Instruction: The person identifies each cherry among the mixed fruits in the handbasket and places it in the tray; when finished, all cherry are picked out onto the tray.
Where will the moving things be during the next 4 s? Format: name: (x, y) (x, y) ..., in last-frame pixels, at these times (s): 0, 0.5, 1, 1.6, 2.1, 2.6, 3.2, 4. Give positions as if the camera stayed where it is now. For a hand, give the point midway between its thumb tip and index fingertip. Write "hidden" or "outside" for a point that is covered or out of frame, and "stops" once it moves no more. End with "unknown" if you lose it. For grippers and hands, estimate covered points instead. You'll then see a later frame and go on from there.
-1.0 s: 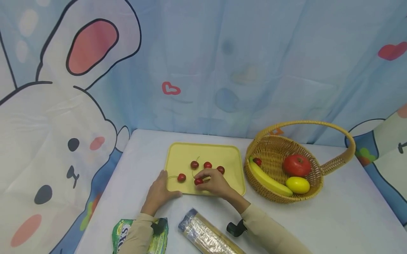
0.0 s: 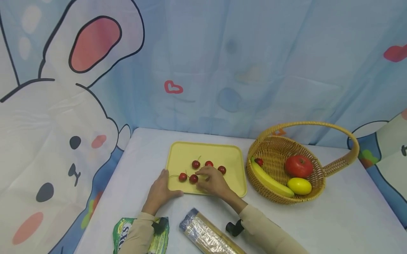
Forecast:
right hand: (208, 178) (243, 170) (275, 149) (270, 154) (267, 159) (265, 159) (265, 160) (272, 154)

